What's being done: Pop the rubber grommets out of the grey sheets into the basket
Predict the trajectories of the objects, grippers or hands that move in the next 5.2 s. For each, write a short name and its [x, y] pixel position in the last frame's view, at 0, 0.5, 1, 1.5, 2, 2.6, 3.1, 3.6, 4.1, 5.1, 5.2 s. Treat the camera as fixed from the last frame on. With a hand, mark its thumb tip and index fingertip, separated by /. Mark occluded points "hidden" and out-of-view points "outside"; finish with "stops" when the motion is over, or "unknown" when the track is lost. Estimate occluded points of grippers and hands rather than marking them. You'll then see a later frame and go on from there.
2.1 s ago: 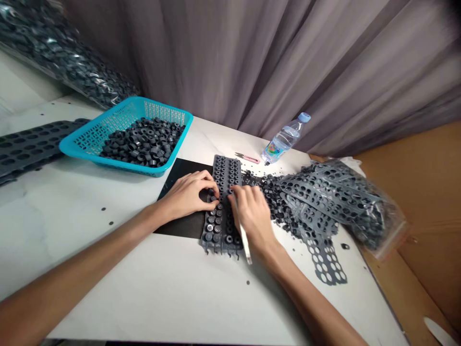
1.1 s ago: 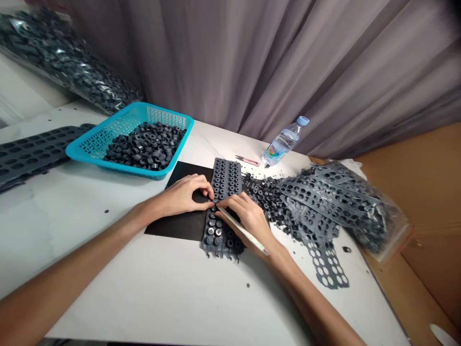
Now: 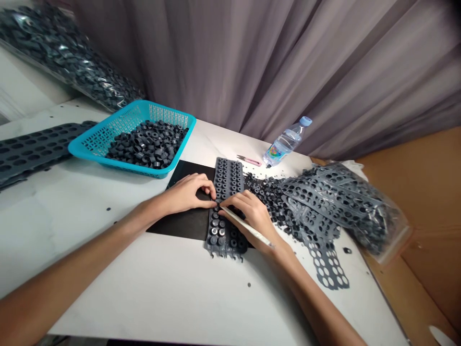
slim metal tweezers: [247, 227] [240, 237] [276, 209] [250, 231] [247, 239] [251, 233] [249, 239] [273, 215] [259, 230] [247, 244] [249, 244]
right hand: [221, 212]/[221, 208] [219, 205]/[219, 200] [261, 189]/[262, 183] [221, 218]/[223, 215] [219, 216]/[220, 209] [223, 217]/[226, 214] [220, 219]/[220, 208] [267, 190]/[267, 189] [229, 219]/[232, 217] [228, 207]/[227, 201] [228, 207]/[227, 201]

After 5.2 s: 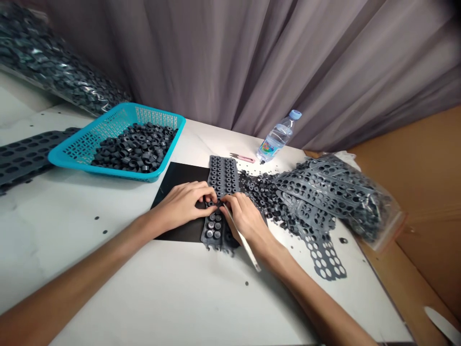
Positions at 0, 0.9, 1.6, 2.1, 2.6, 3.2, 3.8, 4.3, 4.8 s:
slim metal tweezers: [245, 242] [254, 230] [250, 237] [255, 227] [254, 233] [256, 225] [255, 227] [253, 237] [274, 212]
right hand: [222, 207]/[222, 201] [223, 217]/[226, 213] [224, 207]/[223, 201] [226, 217]/[227, 212] [223, 214]/[221, 207] [229, 214]/[229, 210] [225, 217]/[227, 213] [222, 213]/[220, 206] [247, 191]/[243, 184]

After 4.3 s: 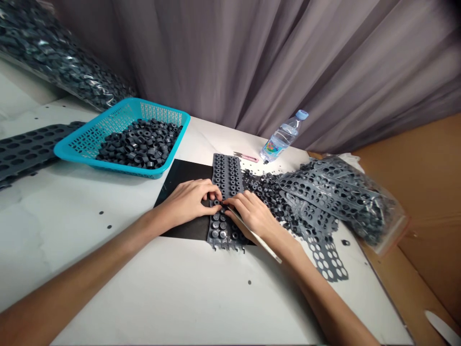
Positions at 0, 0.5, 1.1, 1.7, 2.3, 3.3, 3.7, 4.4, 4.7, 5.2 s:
slim metal tweezers: [256, 236] [279, 212] [257, 228] [258, 231] [257, 228] [266, 217] [255, 227] [250, 236] [272, 210] [255, 227]
left hand: [218, 206]/[218, 202] [220, 207]/[218, 202] [219, 203]/[217, 201] [218, 204]/[216, 201] [219, 203]/[217, 201] [218, 196]/[215, 194] [216, 202]/[216, 198] [218, 204]/[216, 201] stops
right hand: [226, 212]/[224, 205] [251, 190]/[248, 183] [230, 213]/[231, 210] [227, 212]/[228, 207] [227, 213]/[229, 209] [245, 196]/[245, 188] [227, 213]/[228, 210] [227, 203]/[227, 196] [251, 191]/[250, 187] [227, 212]/[229, 209]

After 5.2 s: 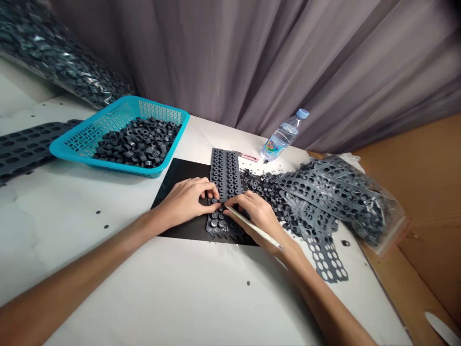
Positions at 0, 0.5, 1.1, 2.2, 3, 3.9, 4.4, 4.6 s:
slim metal tweezers: [254, 228] [267, 220] [255, 227] [257, 227] [252, 230] [248, 230] [244, 237] [263, 218]
right hand: [226, 212]/[227, 209] [253, 187]/[251, 181] [227, 212]/[227, 210] [228, 212]/[227, 208] [235, 196]/[234, 189] [219, 214]/[221, 209] [217, 207]/[218, 201] [250, 188]/[251, 183]

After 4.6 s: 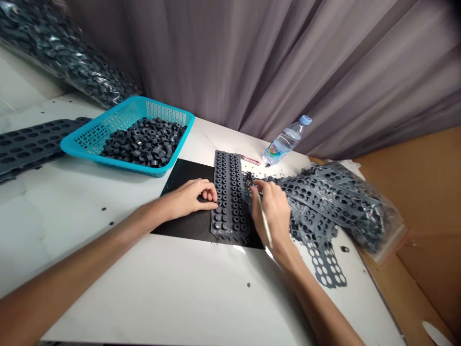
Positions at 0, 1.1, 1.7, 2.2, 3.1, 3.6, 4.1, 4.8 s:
slim metal tweezers: [264, 220] [250, 238] [260, 226] [262, 234] [259, 239] [270, 228] [260, 232] [258, 236]
left hand: [219, 206]/[214, 202] [213, 211]/[212, 208] [214, 212]/[213, 206] [212, 212]/[216, 207] [219, 214]/[221, 208] [220, 214]/[221, 207] [221, 207]/[225, 201] [220, 208]/[225, 203]
right hand: [252, 190]/[253, 186] [220, 220]/[220, 213] [246, 195]/[245, 189] [231, 221]/[231, 218] [229, 219]/[226, 211] [243, 207]/[239, 203] [230, 216]/[232, 211] [230, 214]/[227, 206]

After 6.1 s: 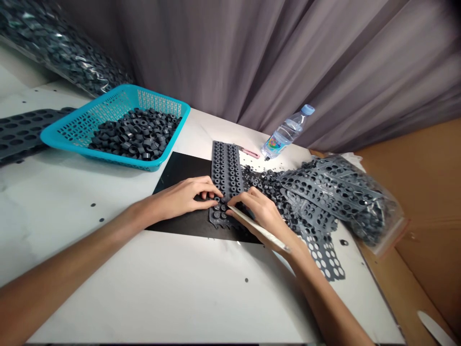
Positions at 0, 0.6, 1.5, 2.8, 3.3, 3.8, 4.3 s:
slim metal tweezers: [259, 229] [259, 227] [259, 220] [264, 222] [262, 224] [258, 228] [281, 213]
right hand: [228, 211]/[230, 206] [233, 199]/[229, 196] [230, 210]/[229, 207] [234, 209]/[231, 206] [232, 212]/[230, 208] [230, 208]/[226, 202] [262, 184]/[259, 178]

